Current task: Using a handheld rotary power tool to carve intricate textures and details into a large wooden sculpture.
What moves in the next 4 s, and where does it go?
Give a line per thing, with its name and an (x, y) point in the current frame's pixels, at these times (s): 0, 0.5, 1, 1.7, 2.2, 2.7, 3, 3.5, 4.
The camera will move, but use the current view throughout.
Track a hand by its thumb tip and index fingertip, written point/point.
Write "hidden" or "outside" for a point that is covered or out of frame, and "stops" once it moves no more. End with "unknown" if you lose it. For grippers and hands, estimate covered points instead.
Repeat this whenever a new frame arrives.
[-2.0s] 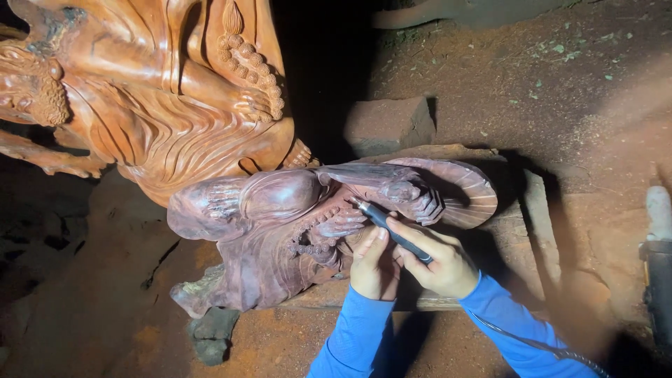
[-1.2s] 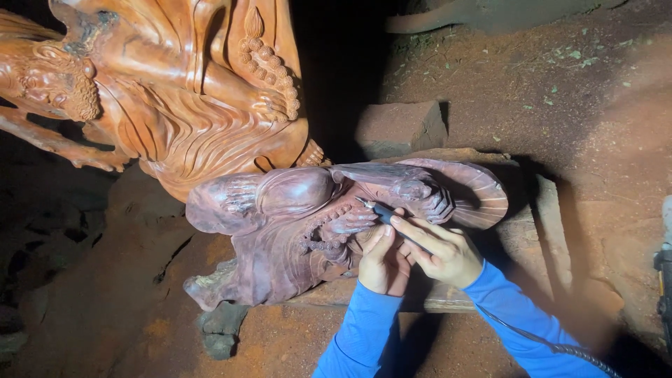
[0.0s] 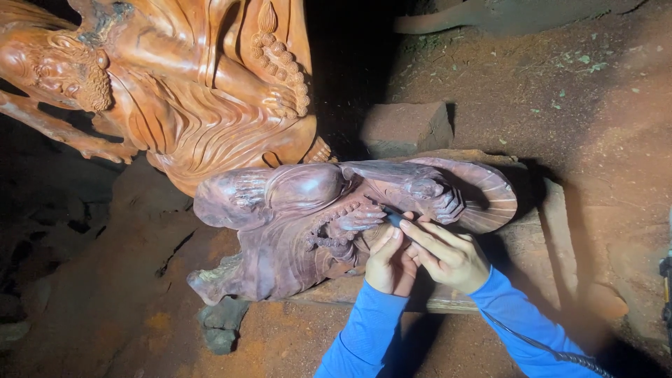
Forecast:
dark gray corded rotary carving tool: (411, 229) (439, 282) (369, 275) (385, 276) (398, 273) (424, 272) (421, 261) (424, 256) (427, 252)
left hand: (401, 229)/(409, 215) (415, 263)/(428, 249) (355, 258)/(369, 248) (374, 256)/(377, 242) (387, 255)/(389, 240) (404, 259)/(408, 244) (397, 248)/(401, 232) (401, 243)/(405, 229) (403, 238)/(406, 225)
right hand: (415, 242)/(402, 228) (435, 300)/(434, 261) (380, 301)/(376, 261) (385, 288)/(386, 251) (394, 284)/(397, 249) (417, 282)/(414, 255) (417, 270)/(400, 248) (422, 263)/(404, 243) (422, 259)/(405, 237)

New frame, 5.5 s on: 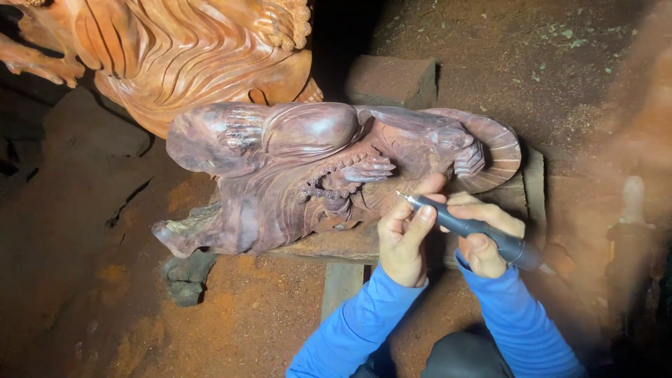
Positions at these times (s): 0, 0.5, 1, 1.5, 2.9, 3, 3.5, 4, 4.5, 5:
dark gray corded rotary carving tool: (475, 230) (458, 217) (462, 220) (460, 218) (439, 231) (434, 227) (433, 220) (435, 218) (435, 215) (443, 222)
left hand: (427, 203)/(437, 193) (411, 191)/(421, 180) (416, 194)/(423, 185) (418, 194)/(421, 185) (425, 213)/(424, 199) (419, 208)/(420, 195) (416, 202)/(418, 189) (414, 195)/(415, 184) (417, 194)/(415, 180) (428, 199)/(426, 186)
right hand: (471, 243)/(449, 212) (444, 215)/(432, 196) (449, 215)/(435, 197) (453, 215)/(438, 195) (450, 251)/(438, 219) (443, 243)/(436, 214) (442, 237)/(434, 211) (442, 232)/(433, 207) (440, 230)/(433, 205) (447, 240)/(441, 210)

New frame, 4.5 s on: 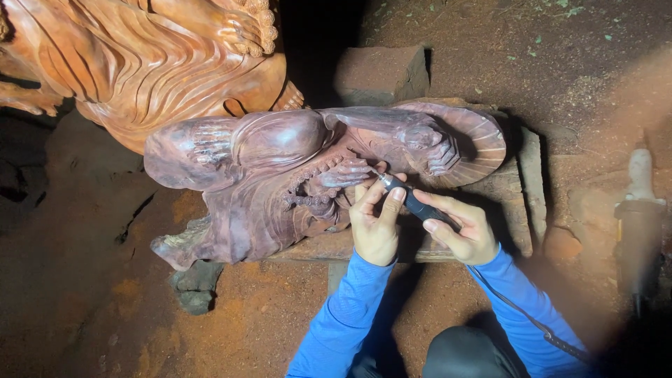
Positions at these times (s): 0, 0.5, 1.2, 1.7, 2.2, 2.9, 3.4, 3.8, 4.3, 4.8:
dark gray corded rotary carving tool: (422, 208) (430, 215) (401, 256) (345, 238) (342, 269) (345, 289) (335, 239) (279, 209) stops
left hand: (400, 189)/(397, 174) (411, 193)/(410, 180) (368, 219)/(384, 211) (321, 205)/(333, 193) (330, 222)/(342, 210) (323, 253)/(351, 218) (309, 218)/(323, 185) (272, 185)/(290, 159) (276, 181)/(292, 155) (279, 184)/(296, 160)
right hand: (431, 222)/(421, 197) (438, 232)/(429, 202) (385, 271)/(385, 225) (325, 262)/(330, 209) (298, 282)/(309, 246) (310, 304)/(313, 261) (324, 256)/(311, 213) (239, 225)/(247, 193) (228, 224)/(242, 194) (233, 227)/(249, 194)

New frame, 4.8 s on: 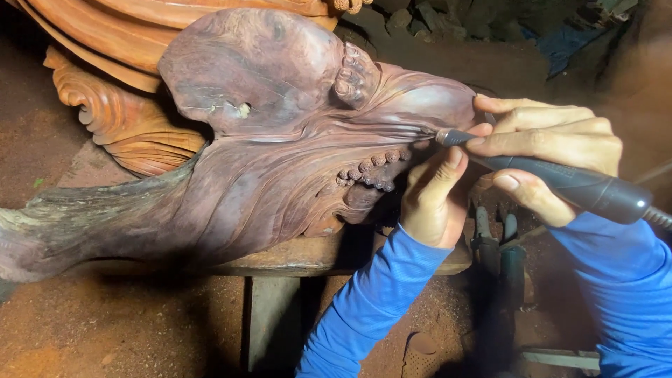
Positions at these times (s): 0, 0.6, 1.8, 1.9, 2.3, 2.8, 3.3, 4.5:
dark gray corded rotary carving tool: (543, 174) (558, 175) (569, 156) (573, 155) (579, 147) (582, 146) (576, 130) (494, 243)
left hand: (457, 151)/(483, 131) (469, 152)/(490, 131) (481, 149)/(491, 126) (484, 149)/(494, 125) (488, 146)/(488, 116) (491, 146)/(491, 117) (483, 141)/(495, 127) (445, 206)/(459, 192)
right hand: (499, 180)/(474, 149) (513, 178)/(486, 147) (530, 161)/(499, 137) (534, 159)/(503, 135) (541, 154)/(512, 129) (544, 151)/(516, 127) (545, 141)/(509, 116) (490, 280)/(477, 208)

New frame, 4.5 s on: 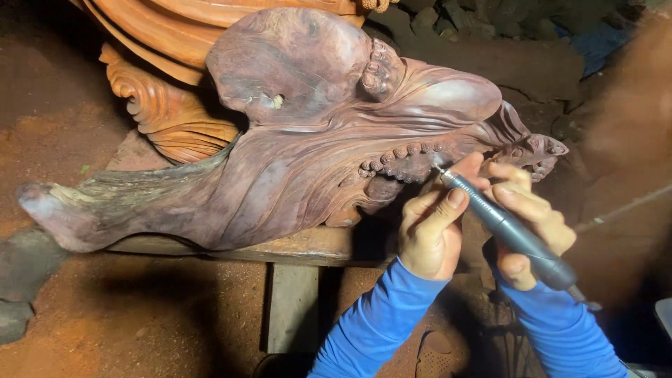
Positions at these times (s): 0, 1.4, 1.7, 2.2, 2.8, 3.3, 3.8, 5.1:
dark gray corded rotary carving tool: (509, 229) (383, 197) (401, 202) (406, 203) (415, 205) (462, 224) (465, 202) (470, 213)
left hand: (462, 193)/(477, 180) (358, 142)/(379, 146) (372, 147)/(392, 151) (390, 154)/(408, 158) (414, 162)/(426, 167) (452, 181)/(462, 187) (424, 167)/(439, 149) (434, 177)/(465, 157)
right hand: (503, 264)/(494, 195) (360, 194)/(361, 163) (373, 197)/(376, 167) (380, 202)/(384, 172) (388, 206)/(394, 174) (439, 236)/(447, 196) (441, 201)/(430, 167) (459, 251)/(455, 201)

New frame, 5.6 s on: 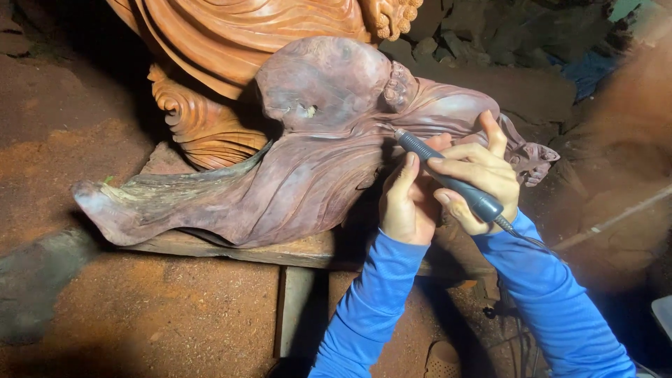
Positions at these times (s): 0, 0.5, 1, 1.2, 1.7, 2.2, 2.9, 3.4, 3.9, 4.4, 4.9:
dark gray corded rotary carving tool: (452, 177) (491, 174) (475, 142) (478, 141) (480, 128) (487, 124) (469, 160) (487, 139) (490, 132) (482, 129) (476, 124)
left hand: (416, 152)/(440, 138) (444, 157)/(463, 141) (421, 122)/(448, 108) (423, 124)/(452, 105) (427, 117)/(450, 104) (432, 118)/(447, 105) (415, 129)/(452, 114) (426, 123)/(460, 112) (426, 119)/(460, 108) (417, 120)/(453, 105) (418, 119)/(447, 101)
right hand: (438, 192)/(431, 164) (489, 190)/(477, 156) (468, 154)/(457, 126) (473, 153)/(461, 125) (481, 137)/(465, 113) (487, 133)/(470, 109) (453, 171)/(444, 145) (475, 147)/(463, 125) (476, 137)/(462, 116) (445, 138)/(444, 121) (437, 132)/(438, 127)

